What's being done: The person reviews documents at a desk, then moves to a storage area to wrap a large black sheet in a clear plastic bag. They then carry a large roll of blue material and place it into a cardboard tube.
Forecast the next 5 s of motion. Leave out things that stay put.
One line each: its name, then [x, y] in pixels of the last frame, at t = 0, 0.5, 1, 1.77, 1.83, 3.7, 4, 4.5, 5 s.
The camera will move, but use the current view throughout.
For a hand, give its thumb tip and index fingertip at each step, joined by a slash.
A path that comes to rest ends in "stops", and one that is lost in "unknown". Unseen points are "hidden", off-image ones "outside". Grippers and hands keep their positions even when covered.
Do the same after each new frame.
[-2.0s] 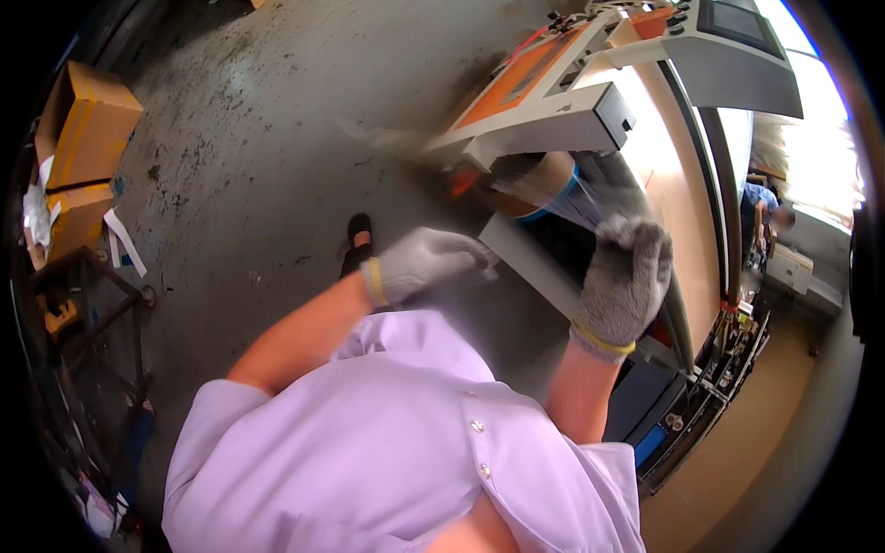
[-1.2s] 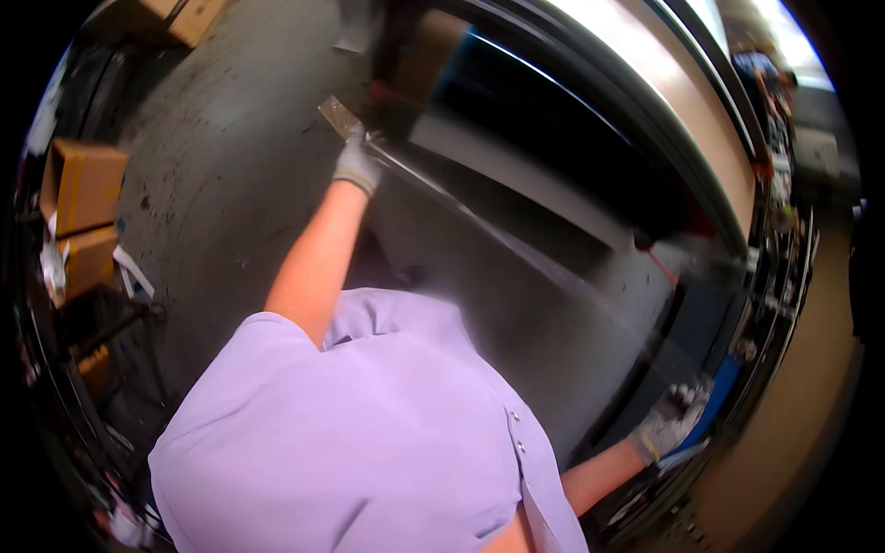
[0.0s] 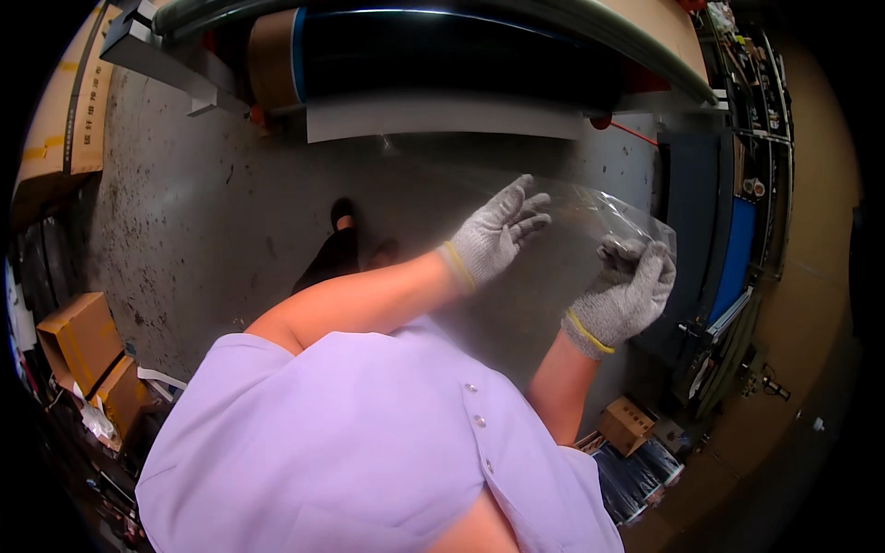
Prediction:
strip of clear tape: [567, 196] [567, 228] [475, 191] [481, 152] [483, 152] hidden hidden hidden hidden
large black film roll on cardboard core: [442, 58] [442, 58] [442, 58] [442, 58] [442, 58] [448, 69] [433, 62] [413, 60] [404, 64]
left hand: [514, 189]/[527, 180] [432, 123]/[440, 126] [312, 91]/[312, 96] [274, 170]/[273, 157] [281, 176]/[280, 163] [279, 132]/[284, 133] [273, 110]/[274, 115] [252, 65]/[229, 63] [249, 62]/[223, 70]
right hand: [660, 252]/[651, 245] [707, 381]/[707, 366] [681, 356]/[679, 348] [645, 185]/[640, 184] [627, 174]/[623, 175] [505, 137]/[510, 116] [499, 111]/[496, 103] [516, 46]/[521, 42] [527, 39]/[531, 34]

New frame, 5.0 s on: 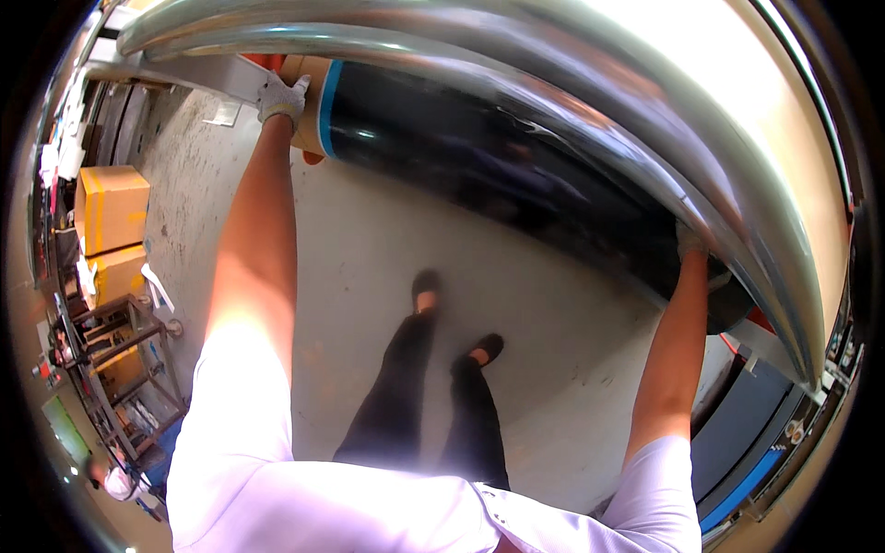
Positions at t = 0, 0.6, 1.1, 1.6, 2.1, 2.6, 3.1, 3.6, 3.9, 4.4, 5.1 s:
large black film roll on cardboard core: [505, 166] [510, 188] [571, 214] [588, 218] [541, 163] [560, 182] [546, 180] [547, 201] [560, 242] [595, 341] [503, 502]
left hand: [305, 77]/[277, 73] [302, 127]/[281, 122] [567, 236]/[583, 186] [556, 232]/[578, 182] [552, 204]/[558, 166] [396, 83]/[373, 73] [364, 103]/[333, 92] [344, 86]/[314, 86] [334, 270]/[300, 282] [598, 400]/[548, 397] outside
right hand: [677, 207]/[686, 201] [653, 219]/[677, 213] [600, 247]/[643, 228] [727, 291]/[745, 301] [554, 208]/[603, 177] [516, 190]/[565, 150] [425, 116]/[455, 83] [757, 278]/[765, 281] [765, 316]/[761, 309] [741, 407]/[742, 397] outside

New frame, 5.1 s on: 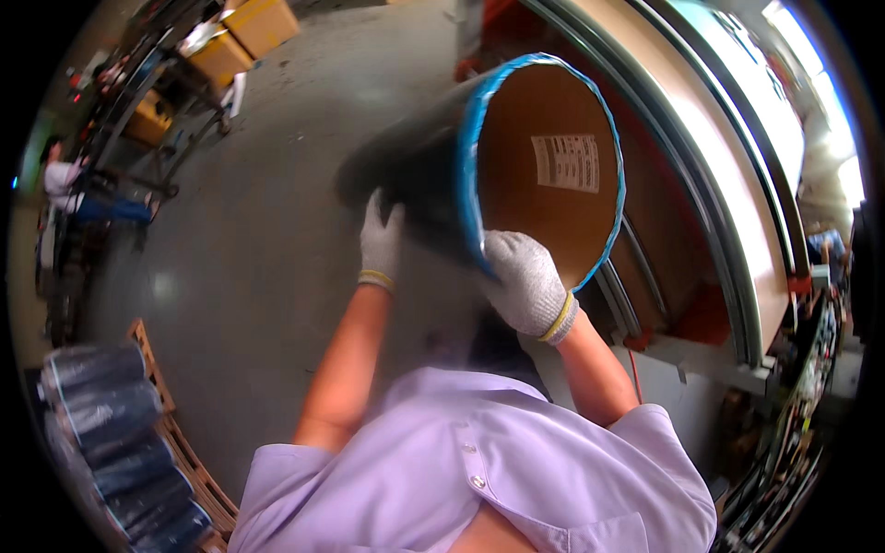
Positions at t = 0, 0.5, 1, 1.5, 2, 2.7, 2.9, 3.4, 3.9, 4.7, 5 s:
large black film roll on cardboard core: [463, 173] [375, 196] [343, 211] [351, 222] [365, 229] [371, 227] [372, 226] [376, 225] [371, 230] [360, 233] [359, 232]
left hand: [399, 206]/[379, 190] [260, 204]/[245, 182] [255, 285]/[223, 262] [276, 327]/[242, 318] [307, 347]/[265, 339] [294, 360]/[258, 347] [289, 362]/[255, 351] [287, 364]/[254, 357] [290, 363]/[258, 356] [280, 369]/[251, 357] [281, 367]/[251, 355]
right hand: [486, 277]/[478, 246] [508, 278]/[492, 266] [502, 250]/[486, 247] [511, 260]/[494, 248] [518, 259]/[499, 250] [522, 258]/[497, 251] [522, 258]/[496, 251] [519, 258]/[492, 254] [517, 258]/[493, 254] stops

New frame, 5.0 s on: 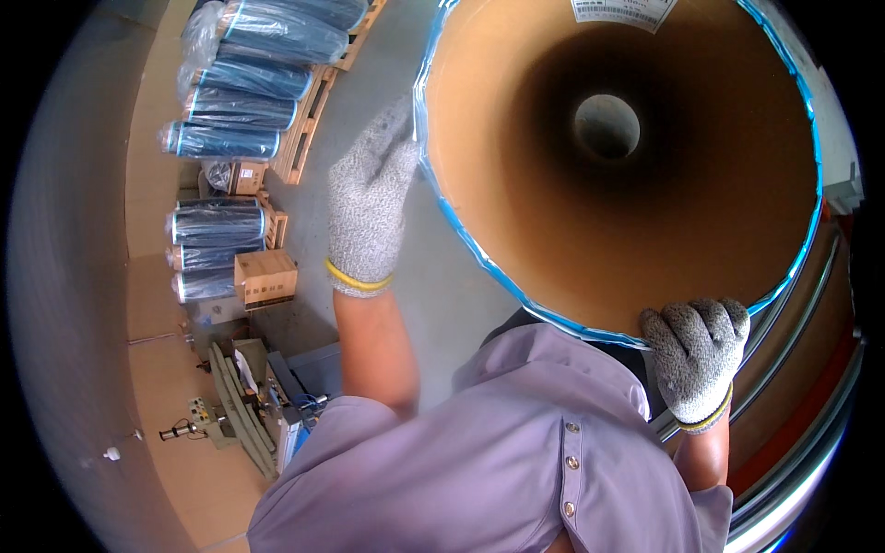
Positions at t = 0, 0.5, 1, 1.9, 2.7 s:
large black film roll on cardboard core: [614, 145] [612, 143] [601, 148] [370, 30] [234, 87]
left hand: [413, 145]/[405, 108] [411, 148]/[402, 109] [461, 246]/[457, 206] [406, 23]/[388, 27] [224, 84]/[215, 85]
right hand: [657, 341]/[650, 316] [658, 341]/[651, 318] [655, 337]/[683, 315] outside [250, 61]/[252, 62]

